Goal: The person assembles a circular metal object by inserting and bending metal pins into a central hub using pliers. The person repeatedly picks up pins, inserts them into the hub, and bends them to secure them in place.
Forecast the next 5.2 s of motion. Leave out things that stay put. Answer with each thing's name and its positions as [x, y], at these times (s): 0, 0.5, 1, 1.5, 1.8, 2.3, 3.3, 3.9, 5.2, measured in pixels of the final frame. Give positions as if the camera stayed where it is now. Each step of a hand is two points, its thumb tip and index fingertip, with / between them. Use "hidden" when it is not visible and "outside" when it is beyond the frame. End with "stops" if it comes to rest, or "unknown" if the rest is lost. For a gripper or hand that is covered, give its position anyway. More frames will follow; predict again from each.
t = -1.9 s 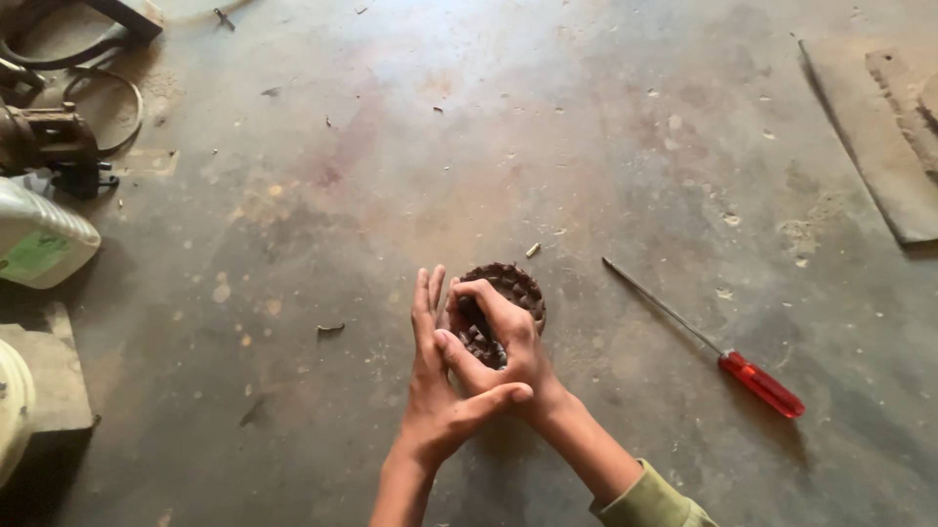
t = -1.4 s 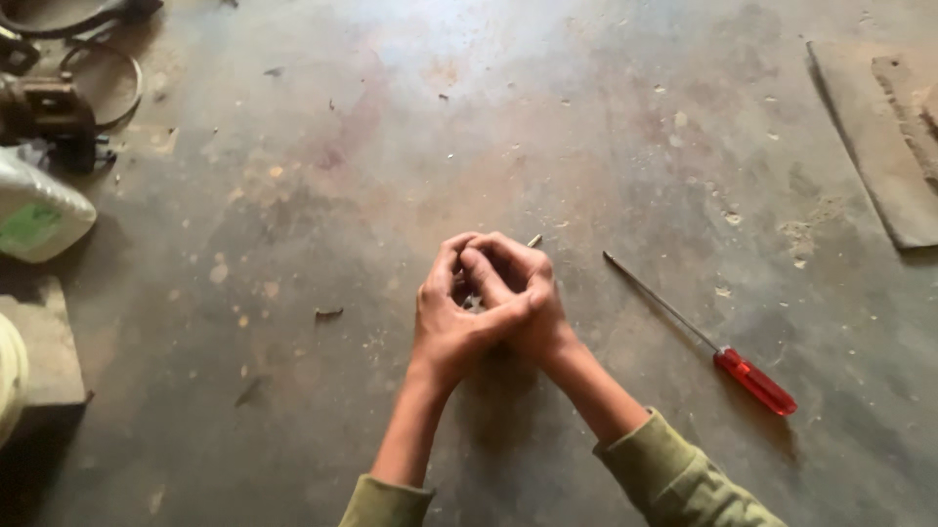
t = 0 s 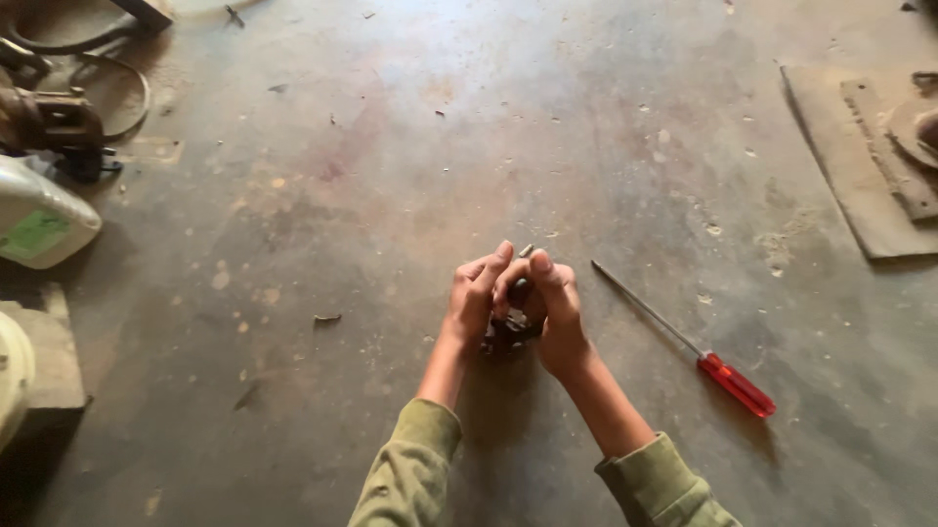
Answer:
green-handled cutting pliers: [519, 293] [554, 336] [518, 349] [548, 358] [611, 334] [657, 417] [647, 401] [611, 334] [640, 320]
round metal motor stator with shaft: [509, 313] [491, 303] [490, 309] [497, 309] [501, 308] [508, 305] [515, 308] [524, 303] [526, 305]
left hand: [500, 248]/[517, 281] [501, 209]/[489, 256] [496, 218]/[491, 263] [502, 219]/[496, 262] [521, 220]/[509, 263] [531, 218]/[520, 258] [520, 234]/[500, 238] [551, 279]/[546, 269] [527, 268]/[542, 261]
right hand: [545, 260]/[506, 300] [604, 284]/[590, 336] [544, 373]/[542, 395] [561, 364]/[578, 386] [692, 286]/[692, 326] [666, 369]/[674, 403] [652, 387]/[626, 373] [668, 375]/[605, 284] [689, 329]/[646, 280]

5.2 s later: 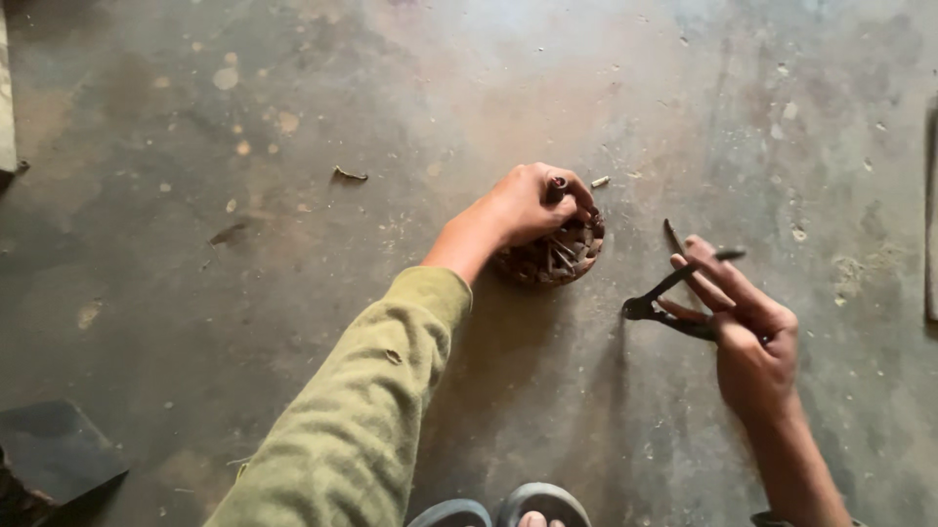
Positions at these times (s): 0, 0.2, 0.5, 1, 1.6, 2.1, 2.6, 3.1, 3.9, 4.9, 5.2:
green-handled cutting pliers: [671, 297] [667, 294] [671, 293] [632, 248] [622, 249] [627, 260] [602, 236] [590, 201] [567, 185] [612, 276] [624, 271]
round metal motor stator with shaft: [550, 242] [550, 242] [552, 244] [556, 243] [562, 244] [566, 243] [550, 239] [540, 240] hidden [527, 234] [535, 237]
left hand: [569, 202]/[587, 201] [569, 207]/[595, 207] [575, 218]/[604, 219] [591, 228]/[611, 213] [599, 230]/[613, 222] [603, 232]/[605, 217] [586, 203]/[587, 202] [575, 191]/[574, 185] [640, 239]/[589, 157] [596, 139]/[566, 205] [589, 140]/[566, 197]
right hand: [720, 323]/[699, 258] [698, 319]/[700, 230] [698, 322]/[705, 216] [675, 297]/[652, 173] [675, 291]/[643, 175] [664, 293]/[670, 192] [636, 231]/[618, 169] [570, 181]/[570, 151] [582, 149]/[560, 167] [655, 219]/[624, 250] [739, 218]/[687, 258]

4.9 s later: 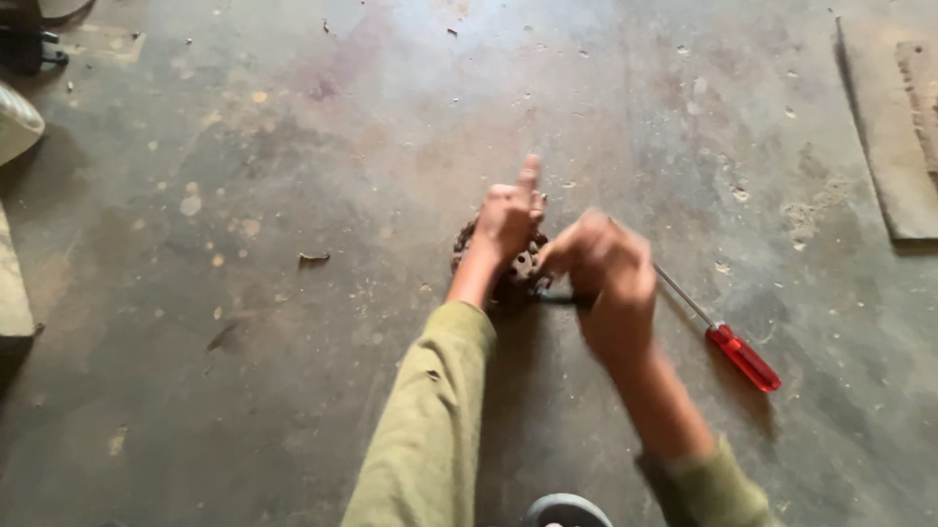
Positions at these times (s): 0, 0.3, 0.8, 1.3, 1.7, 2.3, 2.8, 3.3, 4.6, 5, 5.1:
green-handled cutting pliers: [569, 287] [588, 276] [586, 268] [527, 352] [523, 347] [613, 277] [587, 276] [576, 261] [575, 257] [572, 254] [571, 246]
round metal motor stator with shaft: [501, 261] [510, 260] [504, 256] [515, 254] [519, 253] [523, 249] [515, 254] stops
left hand: [537, 160]/[529, 224] [531, 162]/[527, 217] [537, 180]/[532, 216] [513, 173]/[508, 210] [520, 168]/[514, 205] [571, 176]/[568, 212] [523, 165]/[524, 208] [525, 164]/[529, 207] [527, 166]/[532, 209] [555, 194]/[563, 214] [554, 197]/[562, 214]
right hand: [589, 227]/[573, 261] [672, 202]/[640, 249] [670, 183]/[639, 222] [507, 442]/[500, 432] [495, 428]/[477, 417] [695, 210]/[685, 248] [679, 220]/[633, 234] [609, 272]/[565, 243] [626, 278]/[604, 248] [588, 237]/[554, 196] [584, 214]/[552, 193]

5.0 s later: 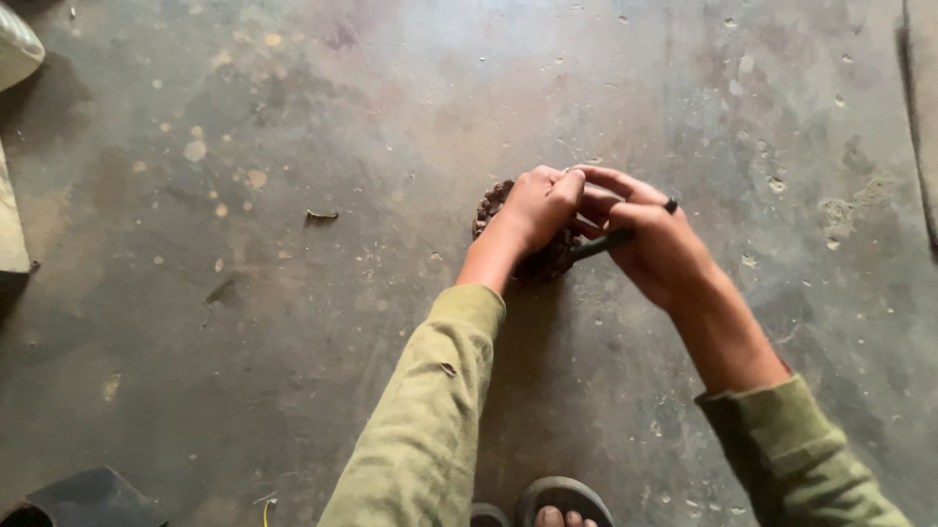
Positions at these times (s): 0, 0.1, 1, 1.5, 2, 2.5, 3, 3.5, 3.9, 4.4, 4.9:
green-handled cutting pliers: [589, 234] [588, 226] [574, 222] [638, 259] [589, 249] [579, 243] [587, 237] [582, 236] [566, 224] [572, 209] [568, 190]
left hand: [575, 171]/[581, 194] [574, 174]/[580, 193] [542, 184]/[537, 184] [539, 201]/[530, 178] [554, 202]/[546, 189] [569, 203]/[558, 192] [572, 203]/[566, 189] [580, 201]/[576, 184] [554, 198]/[567, 173] [555, 199]/[561, 176] [609, 269]/[522, 153]
right hand: [608, 218]/[575, 172] [605, 194]/[574, 170] [604, 200]/[567, 160] [688, 280]/[664, 188] [629, 303]/[608, 176] [613, 293]/[588, 181] [636, 264]/[616, 172] [625, 274]/[602, 180] [575, 255]/[554, 179] [574, 195]/[557, 150] [542, 171]/[530, 170]

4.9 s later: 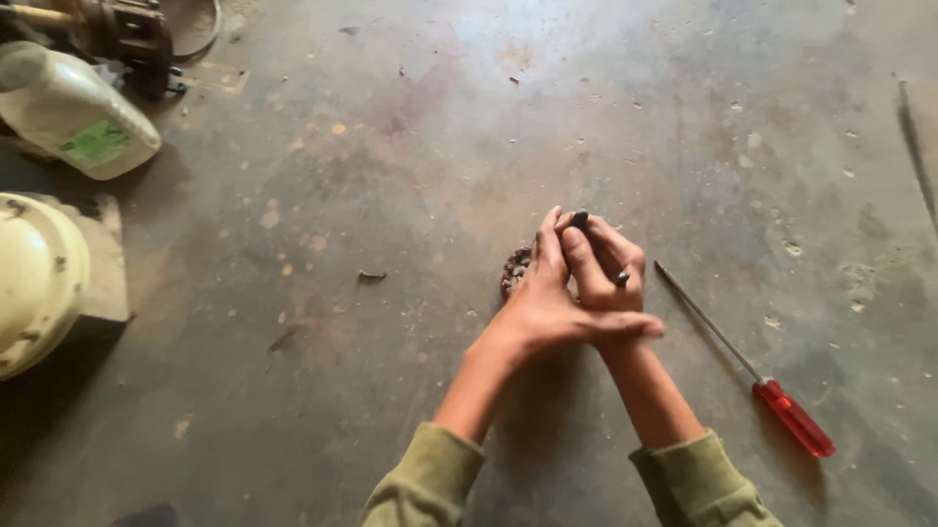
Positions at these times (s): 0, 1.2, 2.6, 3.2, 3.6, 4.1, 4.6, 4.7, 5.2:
green-handled cutting pliers: [594, 252] [567, 233] [543, 258] [530, 275] [523, 285] [513, 297] [558, 262] [567, 251] [565, 249]
left hand: [634, 326]/[550, 218] [631, 303]/[517, 177] [563, 261]/[504, 193] [541, 266]/[554, 264] [519, 263]/[538, 267] [492, 207]/[491, 220] [602, 285]/[518, 210] [631, 311]/[525, 208] [619, 281]/[560, 197]
right hand: [569, 235]/[557, 234] [532, 217]/[539, 215] [520, 247]/[541, 199] [877, 389]/[851, 300] [656, 500]/[597, 344] [479, 304]/[527, 229] [557, 217]/[554, 197] [549, 233]/[555, 200] [543, 215]/[544, 218]

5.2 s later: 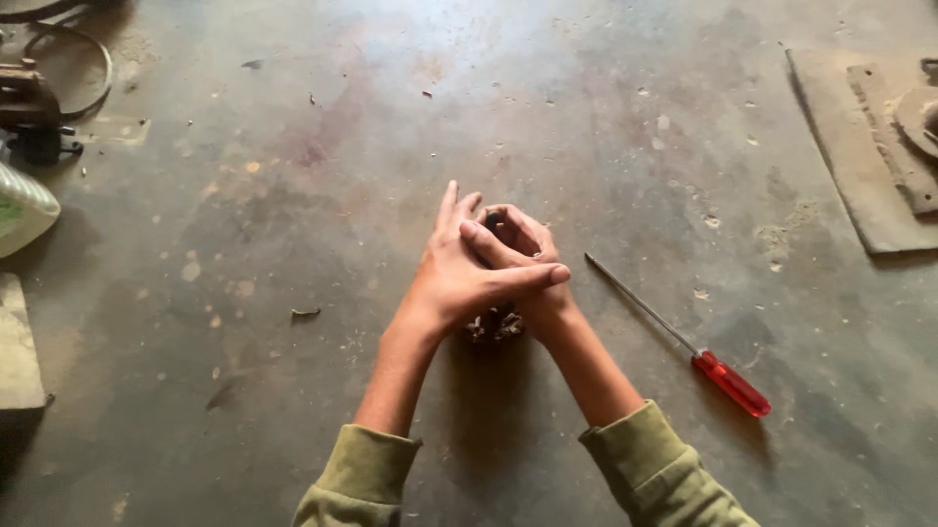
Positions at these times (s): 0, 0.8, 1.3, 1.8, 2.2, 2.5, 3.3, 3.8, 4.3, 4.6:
green-handled cutting pliers: [498, 256] [470, 259] [459, 246] [449, 235] [459, 244] [467, 252] [493, 275] [515, 312] [507, 319] [568, 320]
left hand: [554, 280]/[491, 204] [515, 247]/[482, 219] [461, 208]/[459, 213] [472, 228]/[429, 217] [441, 216]/[427, 221] [448, 220]/[431, 220] [488, 268]/[486, 246] [503, 258]/[516, 251] [498, 251]/[508, 256] [518, 256]/[511, 271]
right hand: [470, 226]/[474, 229] [468, 209]/[457, 232] [442, 217]/[445, 234] [420, 217]/[421, 233] [437, 216]/[427, 236] [432, 220]/[428, 230] [486, 258]/[485, 210] [546, 304]/[535, 301] [539, 339]/[504, 338] [601, 321]/[581, 281]

